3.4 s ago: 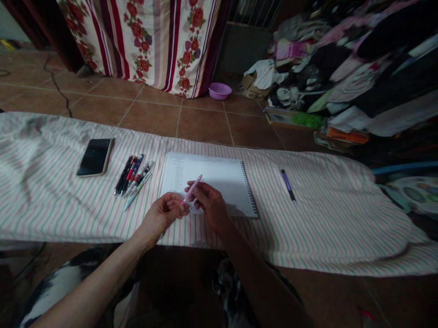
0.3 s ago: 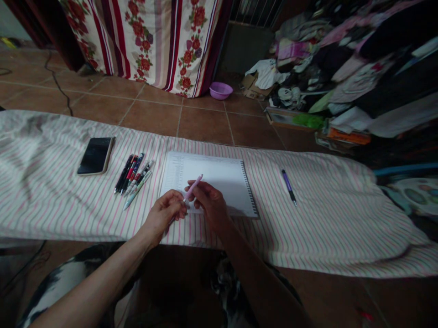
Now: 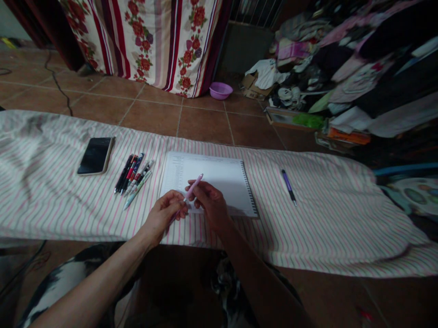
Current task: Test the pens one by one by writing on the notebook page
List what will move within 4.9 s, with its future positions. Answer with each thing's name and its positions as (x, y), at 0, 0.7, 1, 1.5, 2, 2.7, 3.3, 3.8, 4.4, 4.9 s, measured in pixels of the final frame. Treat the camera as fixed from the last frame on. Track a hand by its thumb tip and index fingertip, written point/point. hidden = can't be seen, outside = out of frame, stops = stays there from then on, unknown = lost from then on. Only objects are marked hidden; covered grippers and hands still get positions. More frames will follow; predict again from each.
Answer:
left hand: (187, 202)/(184, 202) (189, 200)/(185, 202) (189, 201)/(185, 202) (189, 201)/(185, 203) (188, 204)/(191, 203) stops

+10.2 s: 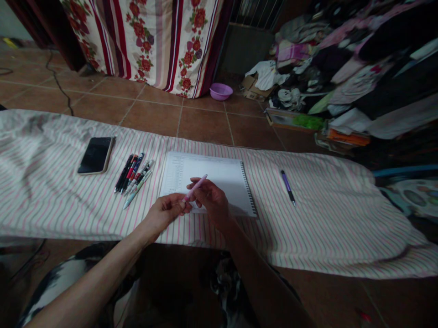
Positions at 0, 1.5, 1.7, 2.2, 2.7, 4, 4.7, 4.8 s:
pink pen: (190, 194) (180, 195) (156, 189) (109, 184) (92, 181) (124, 169) (115, 191) (115, 191)
black pen with silver trim: (123, 173) (123, 173) (123, 173) (123, 173) (124, 164) (149, 179) (172, 185) (180, 189)
left hand: (189, 203)/(192, 202) (181, 197)/(181, 199) (158, 195)/(157, 195) (113, 188)/(113, 192) (101, 183)/(105, 188) (124, 174)/(119, 174) (179, 180)/(182, 181) (187, 185)/(190, 188)
right hand: (194, 190)/(191, 181) (183, 187)/(180, 182) (165, 191)/(157, 192) (134, 201)/(127, 201) (114, 187)/(118, 188) (154, 191)/(159, 186) (191, 179)/(189, 180) (193, 178)/(190, 176)

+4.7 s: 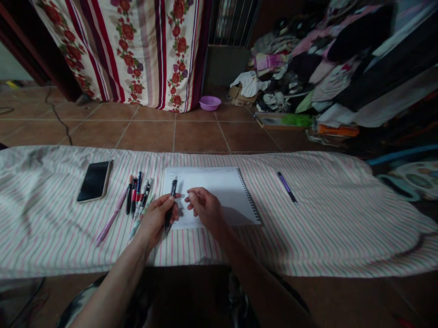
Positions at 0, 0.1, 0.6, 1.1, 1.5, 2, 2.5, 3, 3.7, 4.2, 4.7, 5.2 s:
black pen with silver trim: (170, 202) (179, 205) (187, 208) (183, 206) (165, 192) (170, 192) (175, 193) (181, 193) (181, 198) (188, 201) (188, 203) (194, 197)
left hand: (177, 196)/(180, 196) (186, 200)/(189, 203) (193, 207)/(193, 208) (187, 210)/(190, 212) (165, 191)/(164, 190) (169, 195)/(167, 189) (174, 196)/(174, 190) (173, 194)/(174, 188) (180, 204)/(179, 198) (186, 210)/(186, 202) (189, 210)/(190, 206) (186, 205)/(192, 195)
right hand: (189, 193)/(187, 194) (191, 192)/(188, 190) (194, 194)/(191, 192) (188, 194)/(186, 195) (193, 191)/(187, 195) (187, 199)/(189, 194) (194, 194)/(194, 193) (196, 193)/(198, 192) (203, 190)/(201, 186) (200, 191)/(199, 190) (197, 194)/(194, 194) (213, 183)/(210, 183)

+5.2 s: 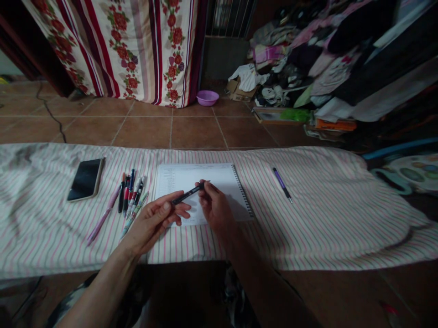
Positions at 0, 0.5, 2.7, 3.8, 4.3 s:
black pen with silver trim: (185, 196) (187, 195) (183, 194) (177, 206) (179, 207)
right hand: (205, 181)/(203, 181) (203, 182)/(203, 183) (198, 179)/(196, 178) (186, 192)/(182, 196) (188, 192)/(184, 195)

